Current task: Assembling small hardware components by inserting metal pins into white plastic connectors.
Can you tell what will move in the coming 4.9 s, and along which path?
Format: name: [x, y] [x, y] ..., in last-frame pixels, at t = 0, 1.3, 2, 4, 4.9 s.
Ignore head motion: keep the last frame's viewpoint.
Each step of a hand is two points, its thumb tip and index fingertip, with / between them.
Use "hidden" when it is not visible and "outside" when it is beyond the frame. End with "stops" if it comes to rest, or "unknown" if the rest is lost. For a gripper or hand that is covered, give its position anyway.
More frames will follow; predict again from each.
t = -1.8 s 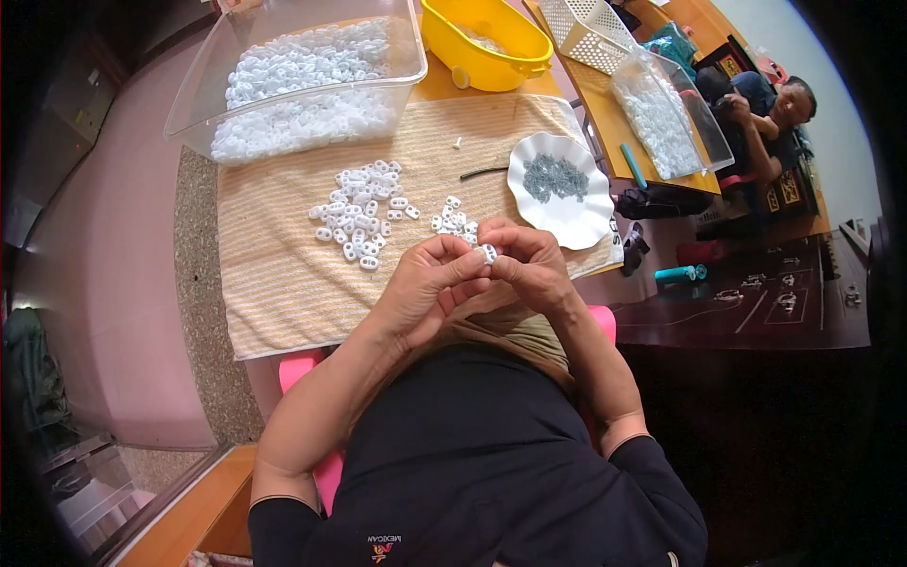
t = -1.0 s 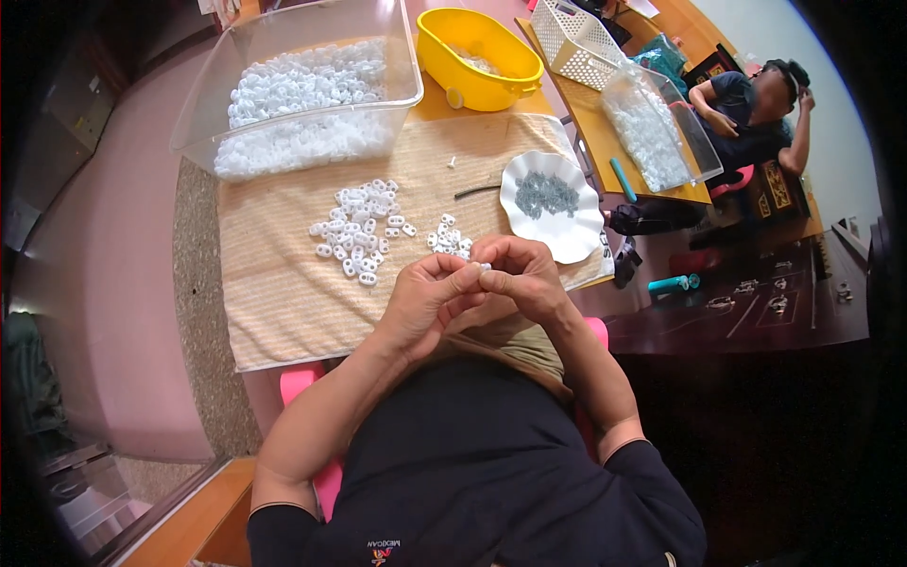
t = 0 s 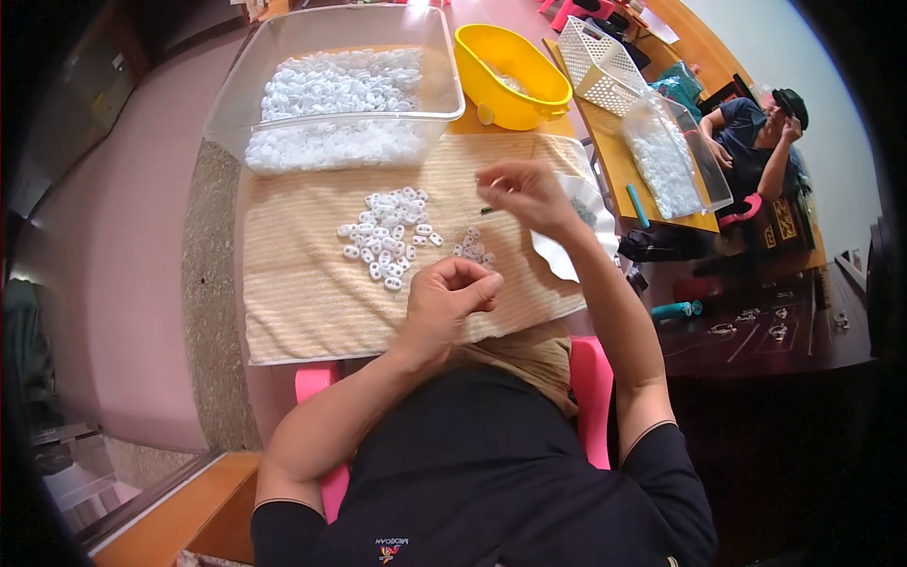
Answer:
small white plastic insert: hidden [461, 235] [471, 255] hidden [471, 262]
left hand: [494, 278]/[491, 280] [454, 250]/[450, 247] [467, 260]/[468, 247] unknown
right hand: [484, 193]/[481, 182] [463, 241]/[458, 232] [486, 257]/[475, 244] [564, 230]/[561, 221] [566, 242]/[563, 237]

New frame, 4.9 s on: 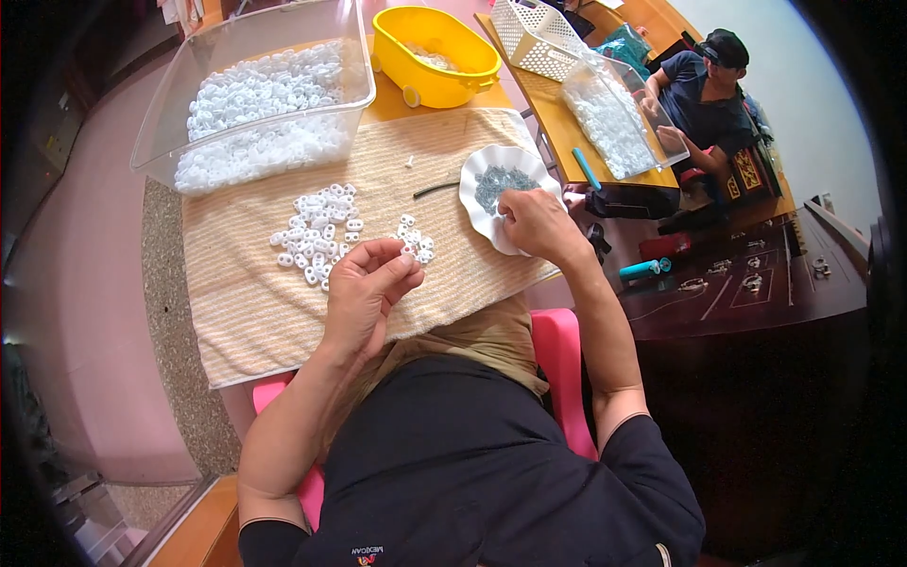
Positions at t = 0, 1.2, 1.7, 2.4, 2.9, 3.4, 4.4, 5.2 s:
small white plastic insert: [407, 251] [416, 256] [429, 258] [437, 263] stops
small metal spring pin: [502, 214] [506, 211] [477, 229] [441, 261] [440, 262] [445, 267] hidden hidden
small metal spring pin: hidden hidden hidden hidden hidden hidden [454, 205] [439, 268]
left hand: [405, 257]/[400, 246] [410, 263]/[409, 249] [423, 266]/[426, 257] [430, 267]/[439, 271] stops
right hand: [512, 215]/[509, 211] [509, 216]/[511, 212] [483, 231]/[479, 232] [446, 260]/[441, 260] [445, 263]/[437, 259] [452, 273]/[449, 265] [458, 219]/[459, 212] [445, 272]/[438, 262]

